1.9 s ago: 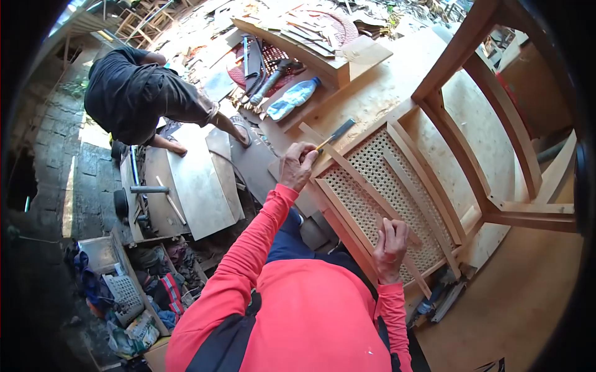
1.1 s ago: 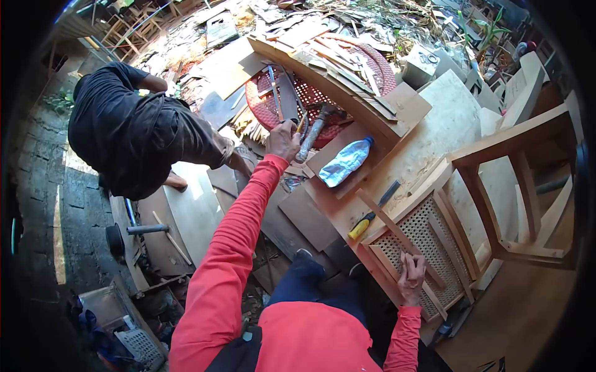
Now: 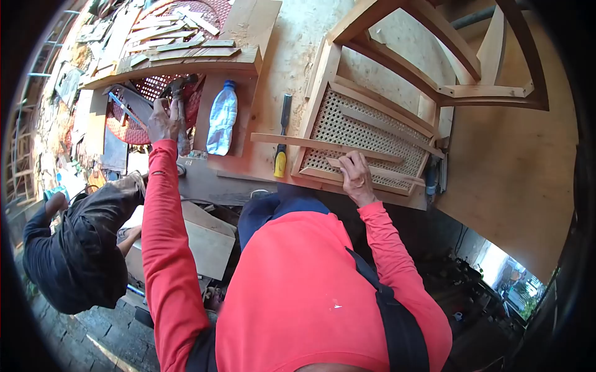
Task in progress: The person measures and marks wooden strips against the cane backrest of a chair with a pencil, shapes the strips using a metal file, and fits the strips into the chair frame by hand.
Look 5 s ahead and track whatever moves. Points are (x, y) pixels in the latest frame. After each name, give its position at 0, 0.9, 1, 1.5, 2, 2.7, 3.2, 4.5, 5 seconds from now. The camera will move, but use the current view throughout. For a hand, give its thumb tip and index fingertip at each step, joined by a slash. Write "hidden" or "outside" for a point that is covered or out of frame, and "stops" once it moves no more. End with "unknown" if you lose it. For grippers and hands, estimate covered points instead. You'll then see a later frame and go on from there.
thin wooden strip: (328, 146) (326, 124) (306, 98) (246, 55) (217, 47) (198, 54) (165, 55) (157, 53) (158, 53)
hacksaw with ribbed metal rod frame: (130, 107) (142, 113) (143, 110) (136, 114) (131, 125) (115, 128) (118, 126) (125, 92) (144, 74)
left hand: (174, 100)/(166, 103) (175, 144)/(161, 138) (179, 142)/(163, 137) (174, 144)/(159, 137) (137, 151)/(139, 156) (128, 170)/(139, 171) (131, 169)/(141, 171) (128, 133)/(122, 127) (145, 112)/(136, 107)
right hand: (343, 169)/(343, 163) (369, 167)/(370, 153) (358, 160)/(357, 142) (219, 55)/(199, 47) (189, 55)/(174, 50) (223, 57)/(201, 48) (177, 56)/(163, 52) stops

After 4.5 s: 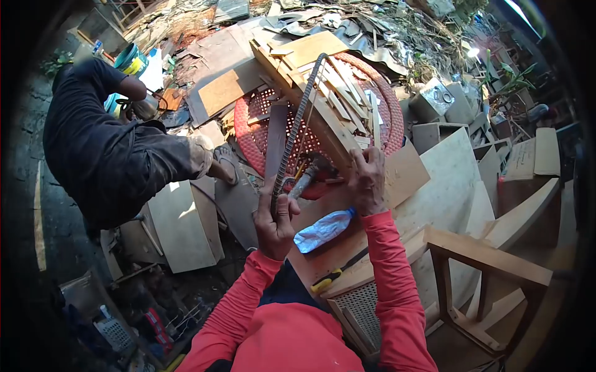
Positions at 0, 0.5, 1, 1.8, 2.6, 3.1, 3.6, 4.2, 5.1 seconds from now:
thin wooden strip: (346, 139) (346, 139) (341, 129) (337, 126) (340, 129) (339, 129) (340, 128) (338, 127) (344, 133)
hacksaw with ribbed metal rod frame: (295, 130) (320, 134) (327, 131) (336, 134) (339, 138) (344, 138) (329, 144) (340, 145) (342, 145)
left hand: (283, 196)/(278, 176) (304, 189)/(300, 171) (316, 187)/(311, 168) (328, 184)/(322, 165) (329, 188)/(327, 170) (334, 185)/(331, 166) (322, 203)/(317, 183) (332, 192)/(327, 173) (334, 191)/(328, 173)
right hand: (356, 162)/(354, 148) (354, 161)/(354, 148) (349, 155)/(347, 136) (348, 157)/(344, 134) (349, 157)/(345, 135) (350, 155)/(344, 135) (349, 157)/(345, 136) (350, 156)/(345, 135) (349, 155)/(355, 136)

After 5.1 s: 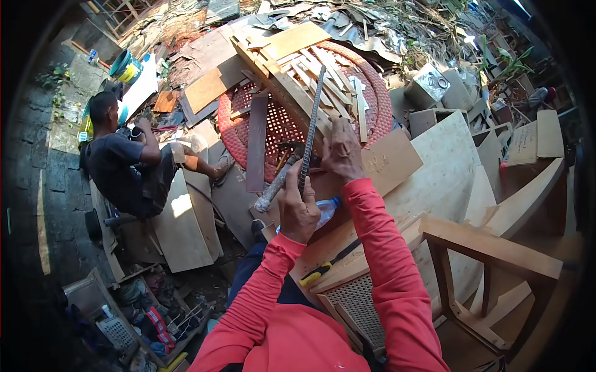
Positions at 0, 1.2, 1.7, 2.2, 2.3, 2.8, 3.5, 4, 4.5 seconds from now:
hacksaw with ribbed metal rod frame: (312, 127) (311, 133) (314, 119) (313, 119) (309, 143) (306, 165) (309, 126) (306, 142) (302, 166)
left hand: (306, 177)/(300, 159) (302, 192)/(296, 175) (306, 172)/(301, 154) (307, 170)/(302, 153) (304, 197)/(298, 179) (300, 214)/(295, 195) (305, 172)/(303, 154) (300, 195)/(297, 176) (297, 223)/(295, 204)

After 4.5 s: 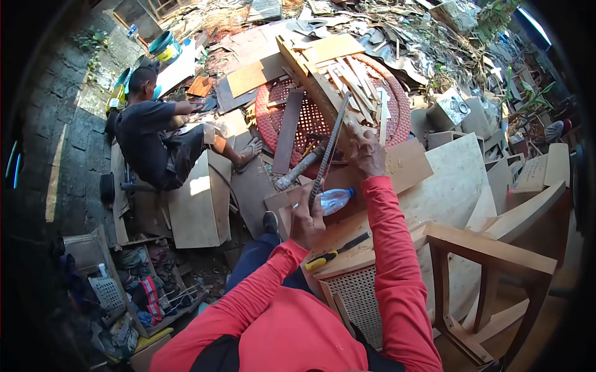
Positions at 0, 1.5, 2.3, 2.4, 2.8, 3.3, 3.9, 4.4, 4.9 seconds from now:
hacksaw with ribbed metal rod frame: (329, 149) (340, 109) (328, 155) (337, 119) (328, 145) (331, 136) (341, 103) stops
left hand: (316, 197)/(318, 180) (332, 147)/(333, 134) (312, 206)/(314, 188) (328, 158)/(329, 145) (315, 197)/(317, 181) (321, 181)/(323, 166) (336, 130)/(337, 117) (335, 136)/(335, 124) (332, 141)/(333, 128)

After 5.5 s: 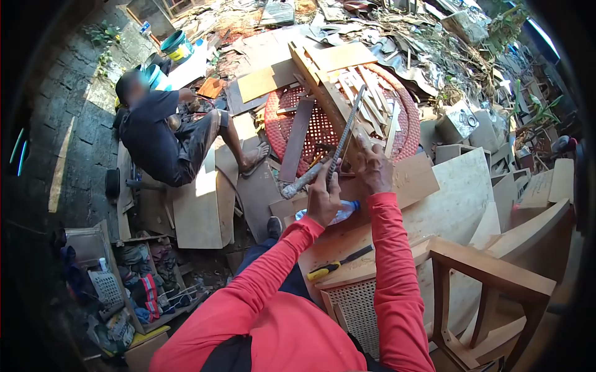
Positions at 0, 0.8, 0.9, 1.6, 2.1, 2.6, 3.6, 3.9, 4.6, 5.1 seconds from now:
thin wooden strip: (355, 128) (354, 128) (355, 129) (355, 129) (356, 128) (357, 127) (356, 127) (357, 129) (358, 129) (390, 148)
hacksaw with ribbed metal rod frame: (346, 133) (352, 118) (343, 144) (346, 133) (356, 108) (355, 108) (351, 114) (334, 157) (319, 117) (299, 128)
left hand: (335, 175)/(337, 160) (343, 150)/(344, 137) (330, 188)/(333, 172) (335, 172)/(337, 158) (349, 135)/(348, 124) (348, 136)/(349, 125) (345, 145)/(346, 133) (319, 207)/(322, 191) (305, 172)/(303, 154) (314, 172)/(305, 152)
right hand: (360, 155)/(360, 135) (360, 155)/(360, 135) (360, 155)/(360, 135) (362, 155)/(362, 136) (360, 154)/(360, 134) (361, 155)/(362, 135) (360, 153)/(361, 131) (359, 154)/(361, 132) (362, 152)/(369, 137) (384, 151)/(390, 146)

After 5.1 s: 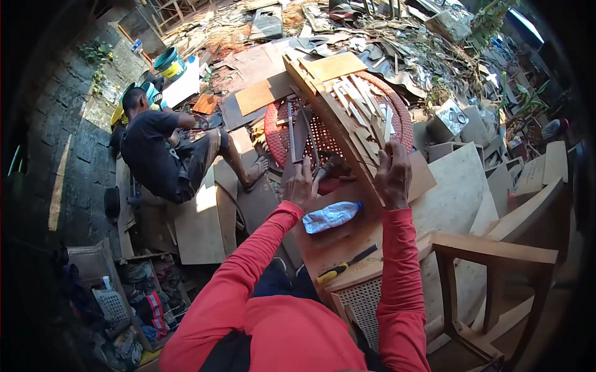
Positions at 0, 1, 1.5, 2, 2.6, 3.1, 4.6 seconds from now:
thin wooden strip: (387, 149) (375, 294) (373, 284) stops
hacksaw with ribbed metal rod frame: (300, 138) (306, 150) stops
left hand: (317, 178)/(307, 160) (343, 299)/(344, 291) (349, 294)/(367, 284) (352, 292)/(371, 281) (353, 293)/(369, 279) (352, 294)/(369, 282) (344, 287)/(369, 282)
right hand: (383, 152)/(387, 147) (366, 314)/(374, 310) (389, 317)/(395, 316) (371, 320)/(378, 319) (350, 317)/(356, 315) (336, 310)/(343, 307) (392, 318)/(404, 319)

